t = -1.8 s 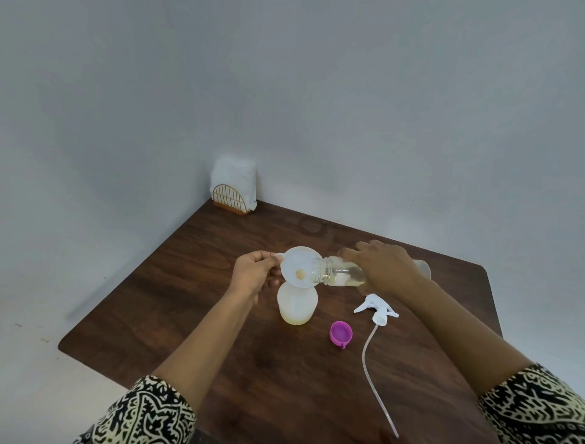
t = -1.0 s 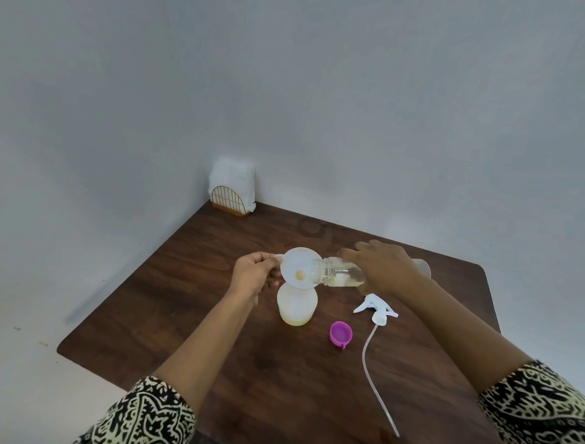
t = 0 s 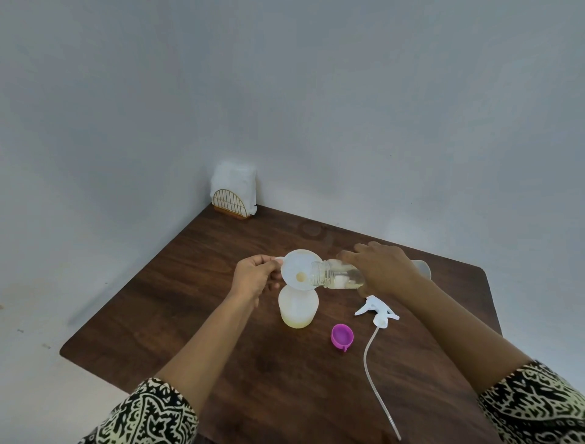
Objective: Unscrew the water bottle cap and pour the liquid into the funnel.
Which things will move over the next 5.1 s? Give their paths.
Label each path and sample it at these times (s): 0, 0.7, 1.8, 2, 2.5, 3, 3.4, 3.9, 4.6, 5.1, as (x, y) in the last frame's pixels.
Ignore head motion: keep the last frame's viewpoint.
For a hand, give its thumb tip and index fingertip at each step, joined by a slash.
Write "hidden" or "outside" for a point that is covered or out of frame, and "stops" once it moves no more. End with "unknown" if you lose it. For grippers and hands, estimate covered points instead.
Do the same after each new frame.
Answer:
clear water bottle: (363, 276) (363, 275) (363, 275) (363, 276) (364, 276) (364, 275) (363, 274) (362, 274) (356, 289) (349, 290)
right hand: (356, 281)/(337, 250) (356, 281)/(338, 251) (356, 281)/(336, 251) (356, 280)/(337, 251) (355, 281)/(337, 250) (355, 281)/(337, 250) (354, 280)/(336, 249) (355, 281)/(336, 251) (348, 304)/(346, 274) (340, 296)/(336, 261)

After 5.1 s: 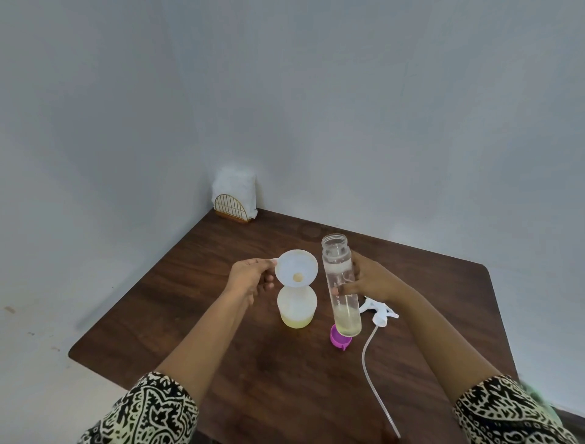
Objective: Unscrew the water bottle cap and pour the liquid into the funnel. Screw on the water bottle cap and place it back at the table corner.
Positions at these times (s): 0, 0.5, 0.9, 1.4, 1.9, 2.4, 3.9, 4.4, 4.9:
clear water bottle: (343, 288) (348, 254) (352, 239) (350, 237) (339, 229) (312, 272) (285, 302) (278, 314) (281, 314)
purple bottle cap: (340, 340) (340, 340) (340, 340) (340, 340) (340, 340) (340, 340) (293, 227) (290, 245) (304, 258)
left hand: (275, 262)/(277, 266) (278, 257)/(281, 267) (278, 257)/(280, 267) (274, 252)/(275, 269) (336, 219)/(313, 192) (333, 258)/(317, 237) (309, 282)/(295, 259) (310, 289)/(296, 267) (312, 294)/(296, 269)
right hand: (334, 293)/(330, 260) (336, 261)/(339, 230) (340, 243)/(343, 214) (338, 243)/(341, 213) (323, 235)/(333, 197) (327, 274)/(326, 242) (294, 238)/(298, 208) (279, 256)/(288, 236) (270, 244)/(318, 249)

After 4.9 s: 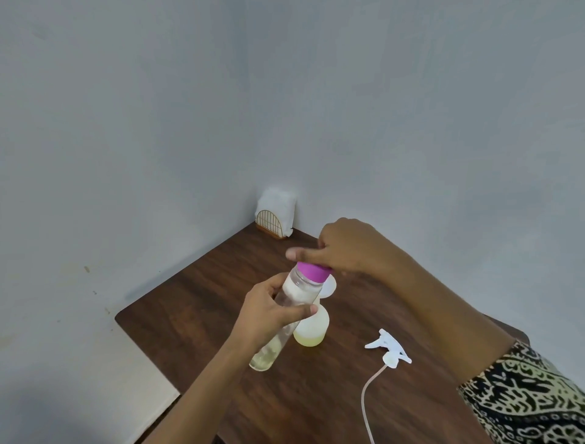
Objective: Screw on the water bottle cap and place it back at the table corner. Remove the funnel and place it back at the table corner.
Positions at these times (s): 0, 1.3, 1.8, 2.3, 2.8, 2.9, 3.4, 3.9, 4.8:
clear water bottle: (287, 317) (269, 297) (274, 231) (312, 221) stops
purple bottle cap: (314, 270) (289, 244) (281, 200) (312, 194) stops
white plastic funnel: (327, 287) (327, 287) (327, 287) (327, 287) (327, 287) (327, 287) (327, 287) (316, 286) (316, 275)
left hand: (317, 305)/(307, 280) (297, 284)/(287, 262) (296, 228)/(280, 208) (291, 296)/(278, 267) (290, 299)/(281, 267) (290, 299)/(281, 267) (290, 297)/(280, 261) (320, 315)/(313, 289) (319, 316)/(311, 298)
right hand: (286, 251)/(329, 266) (281, 260)/(270, 231) (272, 212)/(277, 193) (305, 203)/(316, 192) (303, 202)/(314, 193) (304, 203)/(313, 192) (308, 200)/(308, 192) (304, 271)/(291, 269) (334, 267)/(324, 263)

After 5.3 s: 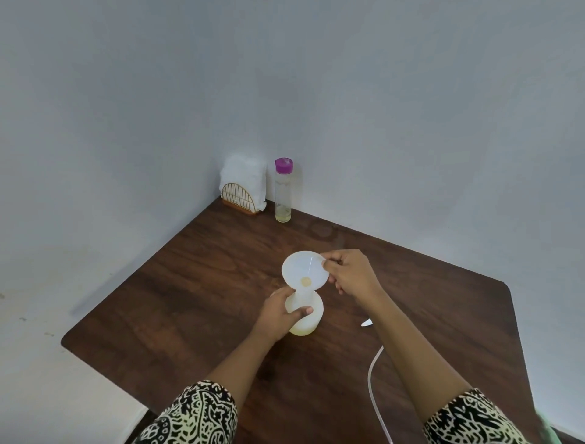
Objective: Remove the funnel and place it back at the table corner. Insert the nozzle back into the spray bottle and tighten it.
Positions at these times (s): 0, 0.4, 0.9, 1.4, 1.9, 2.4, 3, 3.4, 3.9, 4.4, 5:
white plastic funnel: (305, 271) (305, 267) (318, 243) (335, 201) (323, 223) stops
white spray nozzle with tube: (367, 322) (367, 322) (367, 322) (367, 322) (367, 322) (367, 322) (367, 322) (382, 316) (394, 286) (397, 230) (394, 209)
left hand: (312, 305)/(296, 286) (312, 305)/(295, 286) (310, 314)/(298, 279) (279, 277)/(272, 260) (286, 274)/(279, 256) (286, 275)/(278, 257) (301, 294)/(291, 269) (320, 320)/(305, 288) (320, 321)/(303, 292) (320, 320)/(301, 289) (319, 319)/(299, 288)
right hand: (327, 258)/(318, 254) (326, 256)/(316, 252) (343, 235)/(329, 234) (351, 213)/(349, 214) (340, 242)/(335, 233) (339, 238)/(334, 234) (399, 305)/(410, 321) (378, 324)/(389, 338) (390, 286)/(390, 298) (389, 230)/(387, 236) (379, 218)/(390, 226)

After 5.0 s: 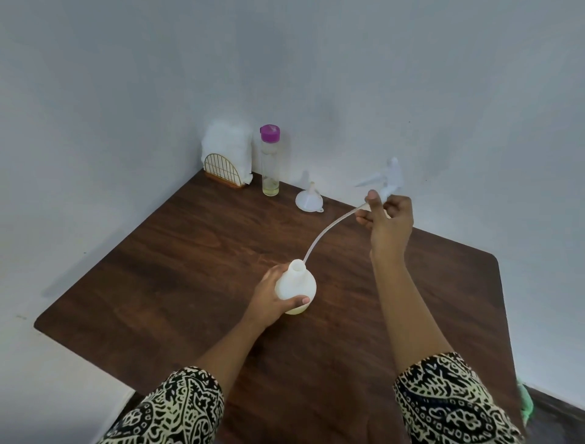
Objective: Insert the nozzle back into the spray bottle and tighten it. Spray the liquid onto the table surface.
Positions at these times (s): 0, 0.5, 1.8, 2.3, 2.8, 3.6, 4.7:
white spray nozzle with tube: (388, 179) (301, 232) (292, 254) (294, 258) (295, 252) (298, 255) (371, 298)
translucent white spray bottle: (296, 287) (295, 288) (289, 291) (288, 291) (291, 292) (294, 295) (354, 373)
left hand: (308, 296)/(288, 264) (308, 295)/(290, 265) (305, 296)/(295, 270) (307, 297)/(297, 266) (308, 299)/(297, 270) (309, 298)/(294, 272) (367, 406)/(352, 339)
right hand: (372, 190)/(383, 198) (301, 246)/(299, 233) (281, 274)/(289, 262) (283, 264)/(288, 257) (291, 273)/(295, 262) (287, 271)/(300, 268) (346, 326)/(347, 283)

